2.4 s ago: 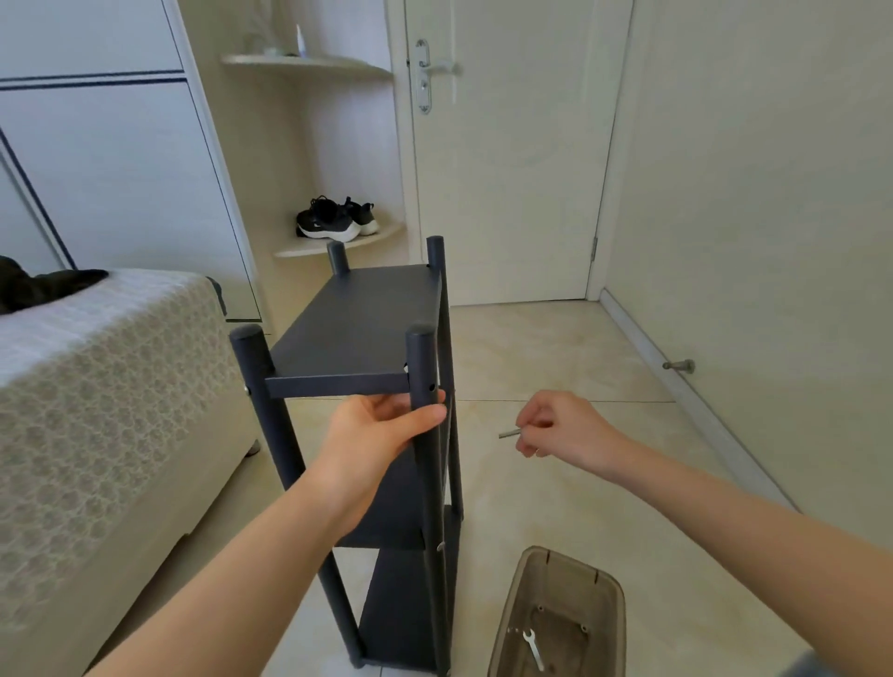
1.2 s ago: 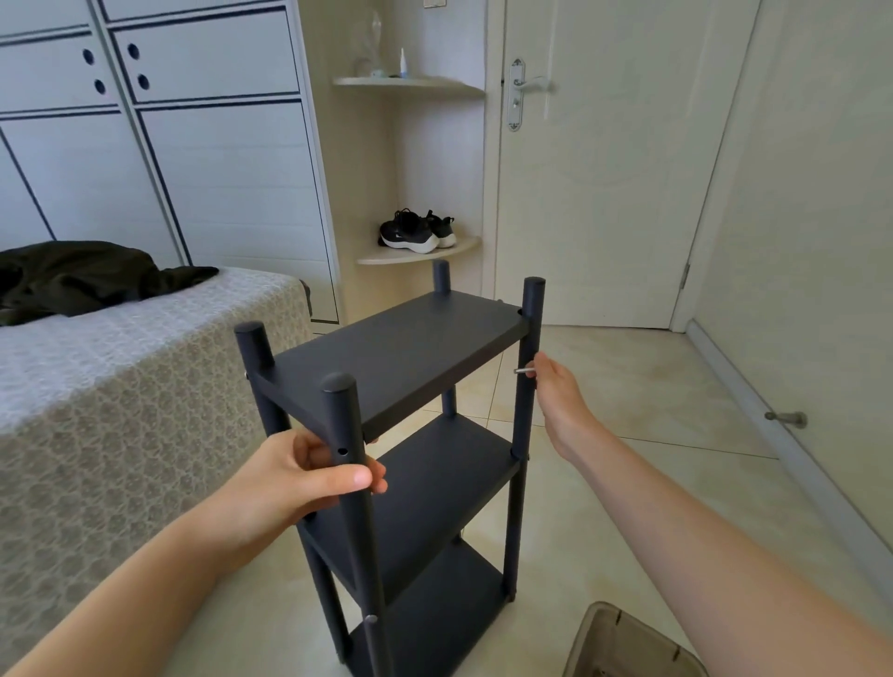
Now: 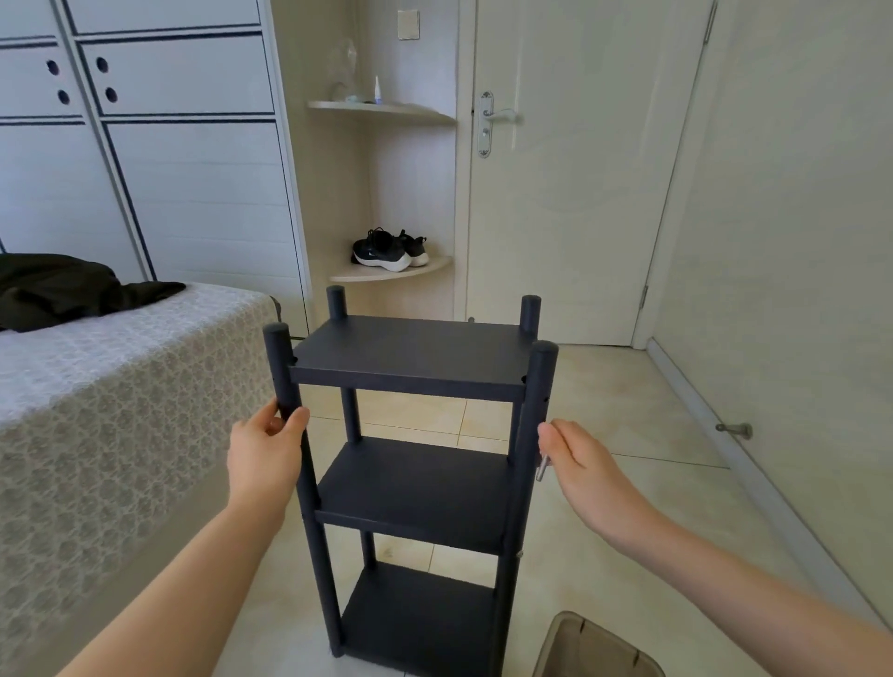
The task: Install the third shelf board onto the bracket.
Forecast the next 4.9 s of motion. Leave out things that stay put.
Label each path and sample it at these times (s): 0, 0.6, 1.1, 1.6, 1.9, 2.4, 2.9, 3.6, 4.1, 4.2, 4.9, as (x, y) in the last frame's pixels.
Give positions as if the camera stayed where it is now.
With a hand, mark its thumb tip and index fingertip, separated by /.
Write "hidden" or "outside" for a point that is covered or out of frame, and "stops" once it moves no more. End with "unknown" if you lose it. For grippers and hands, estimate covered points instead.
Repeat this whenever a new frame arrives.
black three-tier shelf rack: (416, 489) (446, 512) (458, 512) (448, 519) (444, 520) (445, 525) (444, 524) stops
silver bolt: (541, 468) (503, 516) (512, 518) (526, 490) (525, 467) (514, 464) (512, 459) (508, 450) (502, 456) stops
left hand: (299, 406)/(307, 408) (468, 437)/(478, 423) (479, 407)/(500, 411) (478, 406)/(499, 412) (503, 437)/(493, 439) (492, 438)/(484, 450) (492, 442)/(480, 452) (476, 402)/(501, 411) (474, 401)/(485, 424) stops
right hand: (542, 421)/(545, 459) (496, 468)/(510, 498) (501, 471)/(513, 494) (508, 460)/(526, 477) (522, 454)/(534, 461) (508, 473)/(528, 474) (504, 477)/(529, 475) (492, 462)/(516, 466) (478, 463)/(501, 461) (484, 460)/(499, 458) (497, 462)/(498, 450)

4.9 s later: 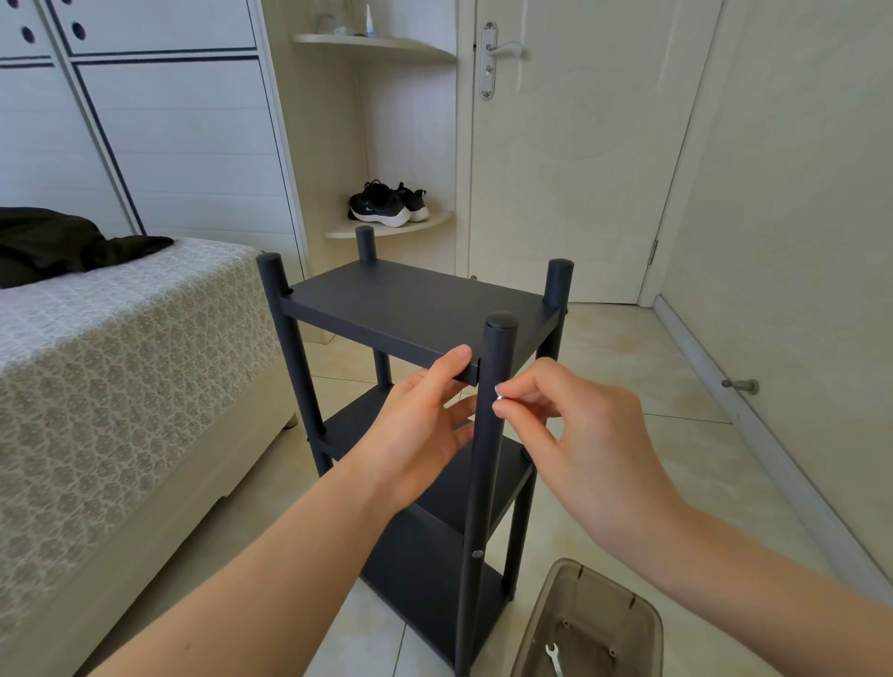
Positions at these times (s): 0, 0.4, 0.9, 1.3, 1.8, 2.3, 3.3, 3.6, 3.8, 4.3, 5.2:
black three-tier shelf rack: (433, 472) (433, 473) (433, 472) (433, 473) (437, 474) (441, 473) (444, 468) (449, 473) (449, 474) (463, 470) (471, 454)
left hand: (474, 349)/(489, 374) (471, 348)/(496, 372) (474, 348)/(495, 376) (474, 345)/(501, 353) (481, 369)/(489, 376) (517, 401)/(498, 346) (515, 382)/(516, 342) (511, 381)/(505, 349) (513, 378)/(501, 356) (511, 379)/(493, 358) (507, 375)/(485, 366)
right hand: (495, 409)/(497, 397) (493, 403)/(496, 399) (490, 390)/(515, 389) (491, 376)/(503, 339) (489, 392)/(496, 343) (500, 392)/(496, 344) (504, 342)/(488, 351) (538, 363)/(516, 389) (550, 443)/(539, 457) (580, 667)/outside (572, 644)/(566, 631)

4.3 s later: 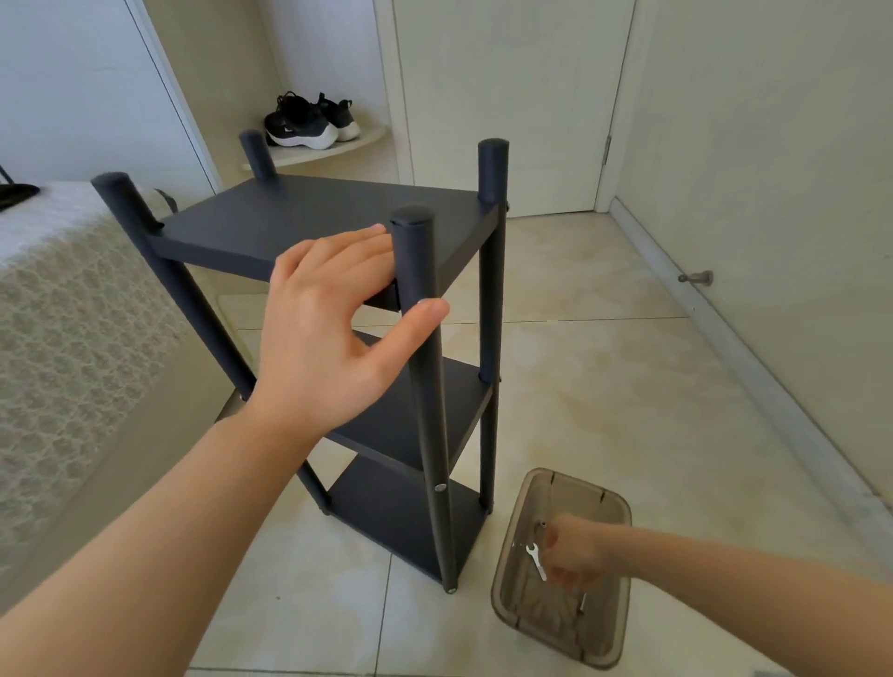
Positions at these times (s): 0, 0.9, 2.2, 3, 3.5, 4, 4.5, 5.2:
black three-tier shelf rack: (398, 405) (406, 385) (406, 405) (372, 412) (374, 360) (340, 320) (319, 369) (359, 440)
left hand: (439, 289)/(421, 269) (434, 285)/(413, 280) (440, 285)/(421, 275) (448, 279)/(440, 251) (447, 200)/(443, 207) (334, 97)/(324, 139) (188, 213)/(206, 251) (203, 513)/(216, 501)
right hand: (555, 564)/(552, 573) (549, 541)/(542, 531) (592, 556)/(590, 550) (478, 344)/(478, 340) (456, 302)/(432, 316) (404, 195)/(397, 208) (305, 241)/(309, 247) (297, 432)/(302, 430)

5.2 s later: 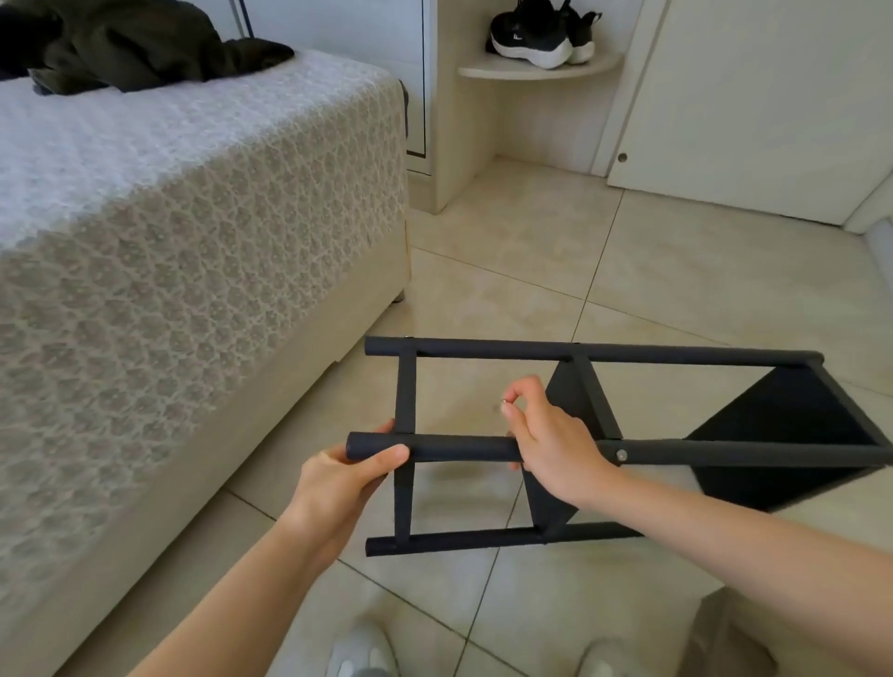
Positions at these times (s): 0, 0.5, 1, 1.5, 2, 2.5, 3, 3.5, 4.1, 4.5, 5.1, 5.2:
black three-tier shelf rack: (575, 447) (569, 472) (556, 467) (535, 454) (532, 454) (535, 455) (534, 454) (536, 455) (540, 457) (538, 457) stops
small silver nut: (504, 403) (498, 446) (406, 374) (393, 365) (390, 374) (389, 377) (392, 375) (391, 373) (428, 432) hidden hidden hidden
left hand: (406, 459)/(402, 438) (403, 510)/(400, 476) (402, 509)/(402, 469) (409, 511)/(396, 434) (410, 510)/(409, 441) (412, 512)/(419, 448) (421, 511)/(417, 447) (420, 506)/(417, 450) (417, 511)/(418, 456) (419, 514)/(416, 456) (422, 501)/(416, 456) (421, 502)/(418, 457)
right hand: (503, 405)/(509, 406) (497, 447)/(500, 450) (412, 372)/(414, 380) (395, 361)/(398, 364) (392, 372)/(396, 373) (391, 375)/(395, 377) (393, 372)/(397, 373) (392, 370)/(394, 374) (431, 430)/(431, 436) (415, 485)/(414, 496) (411, 500)/(408, 512) (410, 494)/(407, 505)

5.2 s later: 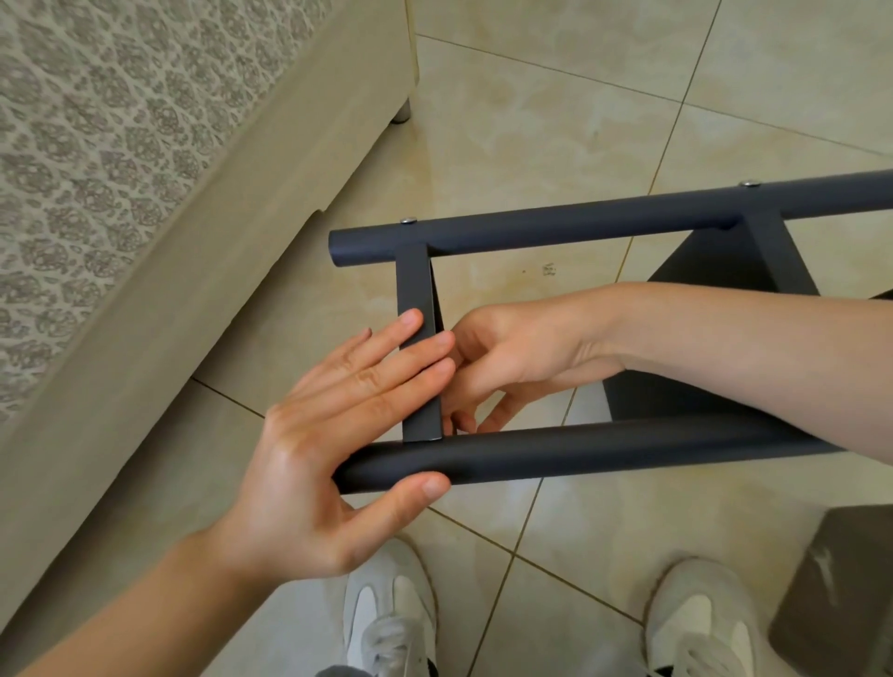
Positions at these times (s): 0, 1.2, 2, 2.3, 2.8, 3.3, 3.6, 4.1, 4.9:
right hand: (432, 412)/(428, 428) (433, 425)/(423, 449) (432, 426)/(425, 440) (428, 428)/(423, 444) (432, 434)/(420, 452) (429, 433)/(421, 453) (432, 425)/(421, 436) (435, 423)/(421, 428) (437, 428)/(434, 439)

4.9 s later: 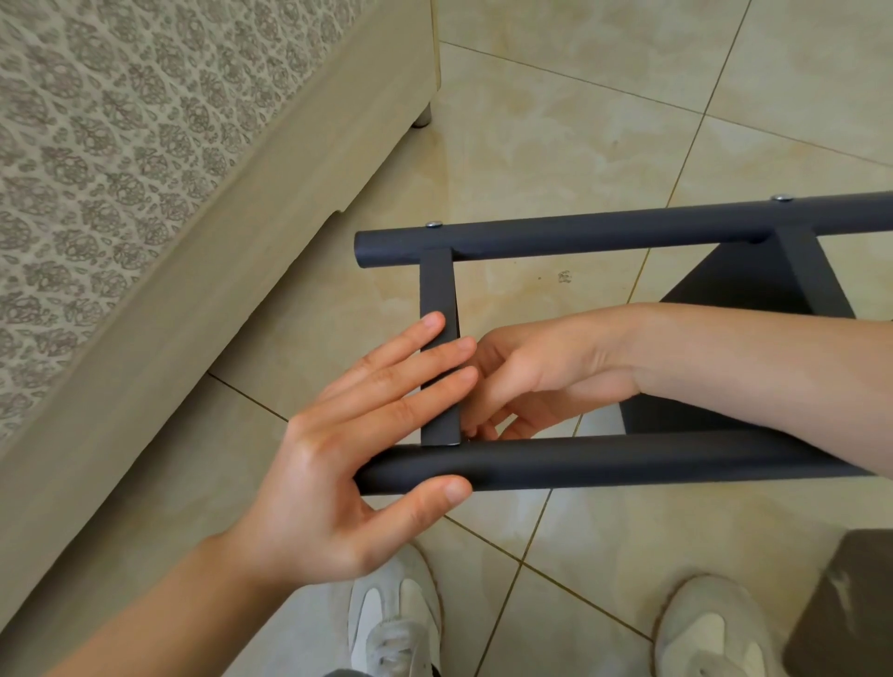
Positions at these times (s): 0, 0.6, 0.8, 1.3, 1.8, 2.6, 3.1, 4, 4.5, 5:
black three-tier shelf rack: (717, 363) (718, 362) (719, 362) (718, 362) (719, 362) (737, 366) (813, 395) outside hidden hidden
silver bolt: hidden hidden hidden hidden hidden hidden (444, 470) (456, 436) hidden hidden
left hand: (476, 448)/(462, 357) (476, 444)/(462, 358) (474, 444)/(460, 358) (474, 446)/(460, 359) (476, 445)/(458, 356) (478, 444)/(467, 352) (472, 477)/(447, 352) (420, 433)/(420, 327) unknown
right hand: (454, 430)/(451, 441) (446, 420)/(462, 443) (450, 431)/(453, 437) (445, 428)/(455, 448) (447, 429)/(444, 443) (461, 411)/(463, 442) (533, 435)/(497, 422) (616, 434)/(569, 389) unknown

